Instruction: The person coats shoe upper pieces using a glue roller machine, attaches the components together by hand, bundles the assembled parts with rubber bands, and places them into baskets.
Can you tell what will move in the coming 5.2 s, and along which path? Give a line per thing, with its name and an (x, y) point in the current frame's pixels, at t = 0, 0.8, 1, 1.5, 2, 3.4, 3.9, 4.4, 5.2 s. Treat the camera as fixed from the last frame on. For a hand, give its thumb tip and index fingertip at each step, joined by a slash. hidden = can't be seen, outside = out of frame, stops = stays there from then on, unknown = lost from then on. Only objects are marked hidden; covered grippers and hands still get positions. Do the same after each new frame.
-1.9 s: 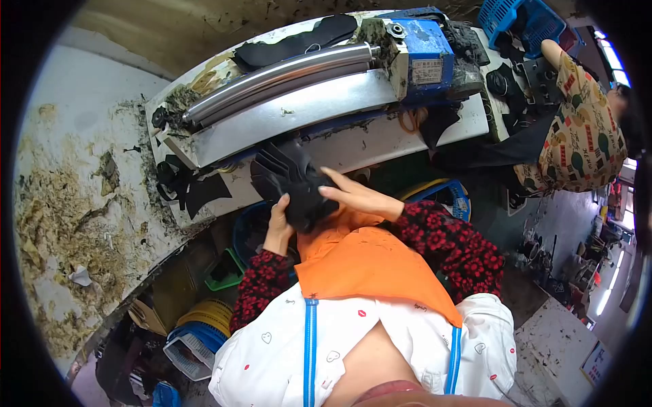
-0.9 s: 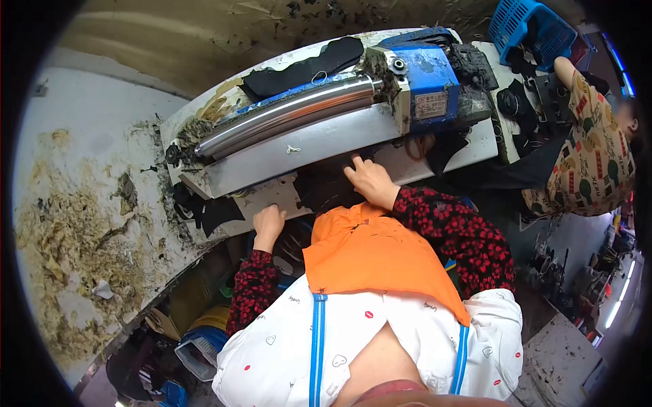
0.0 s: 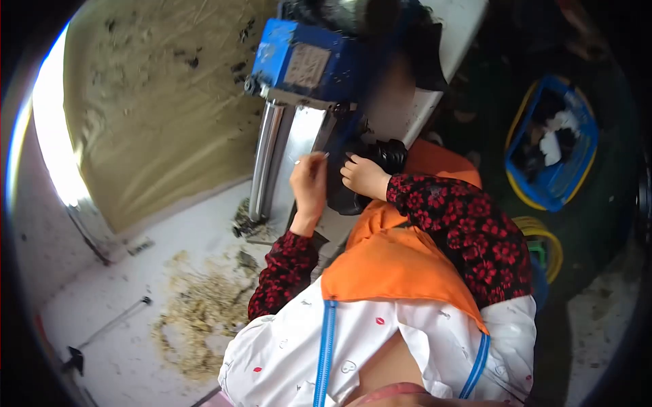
stack of black shoe upper pieces: (362, 175) (360, 144) (360, 143) (364, 149) (337, 156) (310, 177) (276, 189) (295, 178) (329, 174)
black shoe upper piece: hidden hidden hidden hidden hidden hidden hidden (277, 141) (265, 119)
left hand: (324, 163)/(323, 155) (213, 66)/(210, 66) (215, 52)/(201, 65) (236, 72)/(229, 62) (348, 132)/(341, 110) (318, 190)/(324, 168) (261, 192)/(261, 185) (251, 125)/(254, 121) (240, 137)/(241, 134)
right hand: (354, 176)/(353, 173) (344, 171)/(335, 163) (343, 171)/(335, 164) (350, 162)/(346, 154) (352, 164)/(347, 153) (340, 182)/(337, 178) (287, 175)/(283, 167) (303, 160)/(305, 152) (349, 167)/(338, 150)

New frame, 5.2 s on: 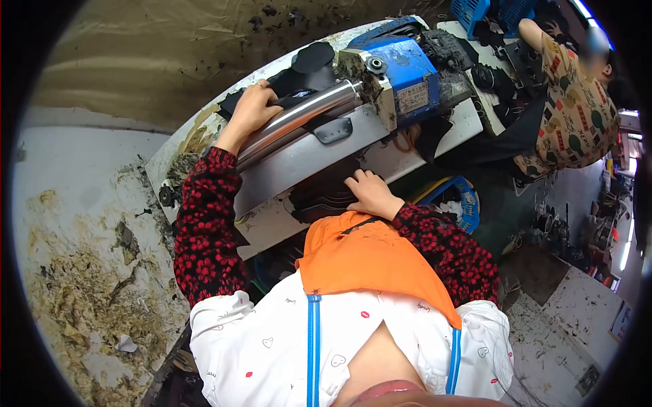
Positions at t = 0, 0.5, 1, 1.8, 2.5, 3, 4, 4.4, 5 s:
stack of black shoe upper pieces: (326, 195) (330, 190) (355, 189) (323, 180) (319, 186) (335, 188) (326, 189) (333, 172) (332, 169)
black shoe upper piece: (316, 110) (301, 42) (408, 56) (408, 64) stops
left hand: (273, 102)/(273, 99) (287, 27)/(286, 24) (433, 91)/(439, 80) (399, 130)/(405, 139) (383, 187)/(376, 178) (318, 201)/(323, 191) (294, 192)/(298, 174) (281, 108)/(280, 100) (291, 79)/(294, 81)
right hand: (353, 198)/(354, 181) (353, 207)/(352, 197) (354, 204)/(353, 199) (347, 203)/(341, 197) (357, 204)/(351, 197) (358, 186)/(348, 167) (364, 191)/(358, 178) (368, 170)/(368, 163) (367, 168)/(364, 157)

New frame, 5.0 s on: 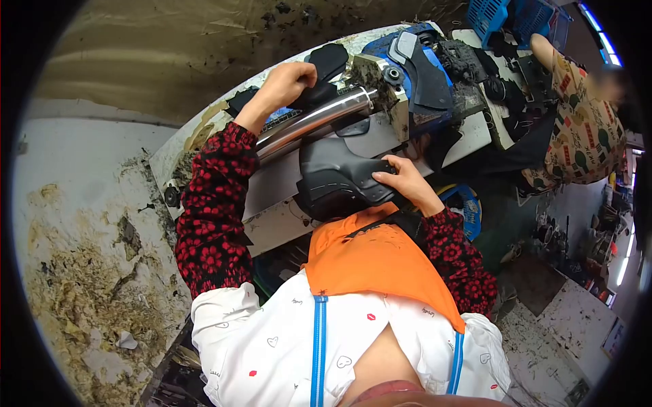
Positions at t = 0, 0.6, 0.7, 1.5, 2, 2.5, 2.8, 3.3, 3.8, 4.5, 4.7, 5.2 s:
stack of black shoe upper pieces: (341, 178) (339, 179) (335, 189) (334, 187) (342, 183) (360, 192) (352, 192) (343, 197) (328, 196) stops
black shoe upper piece: (328, 110) (318, 88) (317, 84) (297, 86) (303, 88) (418, 60) (431, 78) stops
black shoe upper piece: hidden hidden hidden hidden hidden hidden hidden (359, 137) (309, 78) (298, 95) (294, 81) (275, 70)
black shoe upper piece: hidden hidden hidden hidden hidden hidden hidden hidden hidden (356, 216) (371, 233) (345, 141)
left hand: (305, 84)/(308, 86) (296, 93)/(298, 89) (295, 87)/(296, 81) (282, 102)/(288, 95) (288, 83)/(286, 79) (447, 96)/(454, 88) (444, 105)/(453, 73) (308, 103)/(309, 101) (279, 71)/(285, 72) (294, 91)/(288, 89) (282, 73)/(276, 70) (283, 92)/(284, 89)
right hand: (377, 180)/(374, 169) (373, 178)/(370, 168) (368, 173)/(366, 164) (362, 164)/(367, 166) (382, 184)/(377, 170) (378, 184)/(374, 174) (381, 183)/(379, 177) (375, 191)/(369, 186) (364, 179)/(364, 176) (368, 202)/(367, 199) (372, 227)/(369, 225) (367, 144)/(370, 146)

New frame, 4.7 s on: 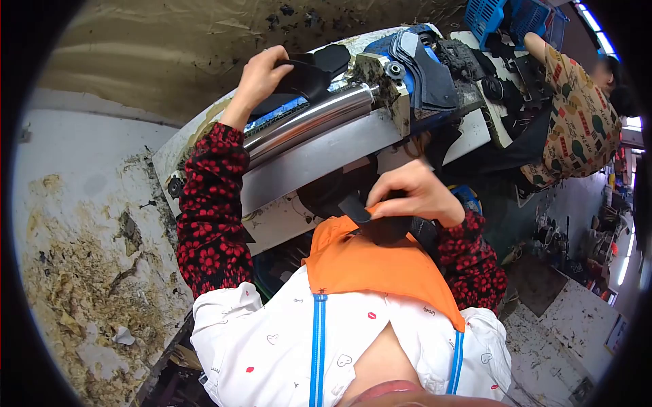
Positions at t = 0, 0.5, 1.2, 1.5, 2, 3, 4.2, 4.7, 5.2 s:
stack of black shoe upper pieces: (328, 191) (328, 191) (328, 191) (349, 192) (329, 206) (341, 193) (344, 203) (340, 206) (354, 221)
black shoe upper piece: (301, 74) (281, 67) (317, 50) (421, 41) (433, 77) (433, 77) hidden hidden hidden
black shoe upper piece: (377, 219) (348, 135) (327, 63) (419, 41) (433, 77) (433, 77) hidden hidden hidden
black shoe upper piece: hidden hidden hidden hidden hidden (282, 91) (431, 77) stops
left hand: (288, 68)/(283, 65) (288, 89)/(289, 86) (306, 27)/(302, 24) (448, 72)/(447, 71) (402, 71)/(403, 40) (266, 81)/(269, 77) (337, 215)/(340, 196) (299, 192)/(307, 187) (307, 195)/(319, 192)
right hand: (379, 210)/(376, 209) (370, 137)/(373, 139) (369, 167)/(366, 177) (372, 194)/(367, 193) (387, 197)/(371, 198) (368, 169)/(373, 163) (368, 212)/(352, 194) (382, 208)/(365, 204) (361, 204)/(344, 204)

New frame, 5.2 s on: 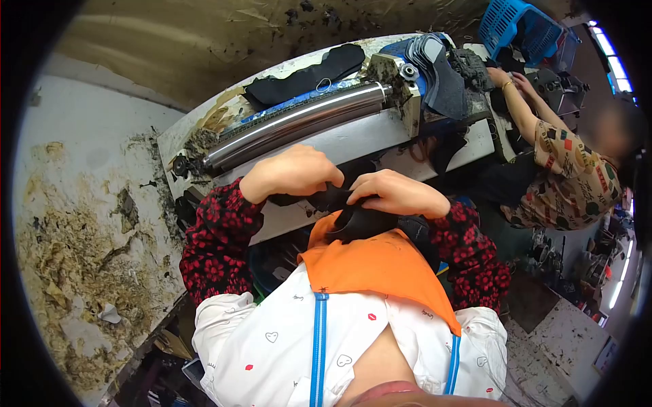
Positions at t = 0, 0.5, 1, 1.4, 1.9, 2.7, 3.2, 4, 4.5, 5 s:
stack of black shoe upper pieces: (359, 216) (358, 215) (332, 182) (338, 193) (335, 185) (341, 176) (342, 177) (357, 201) (341, 191) (339, 192)
black shoe upper piece: hidden (343, 142) (304, 79) (294, 78) (289, 30) (450, 89) (450, 89) hidden hidden hidden
black shoe upper piece: hidden hidden hidden (342, 140) (330, 104) (316, 65) outside (451, 87) stops
black shoe upper piece: hidden hidden hidden hidden hidden hidden hidden (358, 133) (318, 77) (316, 88)
left hand: (316, 184)/(328, 182) (302, 108)/(308, 100) (291, 68)/(295, 69) (295, 86)/(299, 83) (287, 39)/(292, 27) (297, 92)/(315, 82) (433, 26)/(442, 22) (317, 97)/(313, 101) (300, 65)/(305, 65) (307, 97)/(306, 95)
right hand: (369, 197)/(352, 196) (368, 201)/(354, 198) (368, 173)/(363, 164) (367, 173)/(361, 169) (364, 169)/(361, 162) (373, 159)/(369, 154) (372, 162)/(368, 153) (344, 207)/(337, 195) (362, 169)/(351, 166) (360, 184)/(362, 173)

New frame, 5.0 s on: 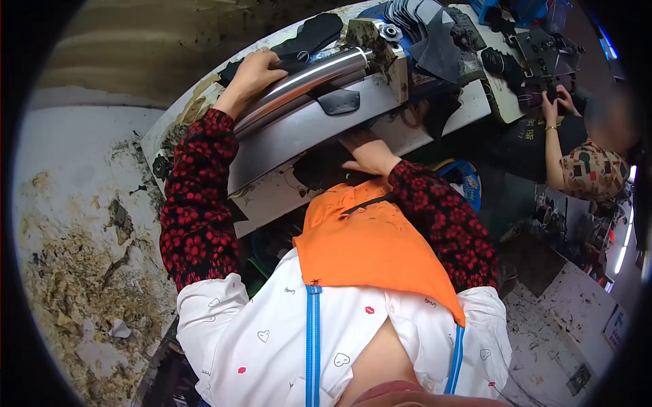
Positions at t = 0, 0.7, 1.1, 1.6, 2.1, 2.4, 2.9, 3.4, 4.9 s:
stack of black shoe upper pieces: (328, 168) (335, 163) (357, 165) (326, 153) stops
black shoe upper piece: (287, 63) outside (436, 51) stops
black shoe upper piece: hidden hidden hidden hidden (313, 110) (334, 106) (280, 61) (271, 61) (273, 38)
left hand: (279, 74)/(279, 72) outside (411, 127)/(415, 88) (284, 144)/(290, 127) (276, 77)/(277, 71) (285, 72)/(285, 76) (263, 78)/(265, 78) (260, 80)/(265, 79) (255, 50)/(260, 48)
right hand: (349, 157)/(350, 146) (338, 164)/(338, 154) (381, 175)/(382, 158) (366, 157)/(351, 141) (359, 139)/(354, 130) (359, 152)/(354, 143) (355, 147)/(352, 141) (353, 141)/(350, 137) (359, 139)/(353, 132)

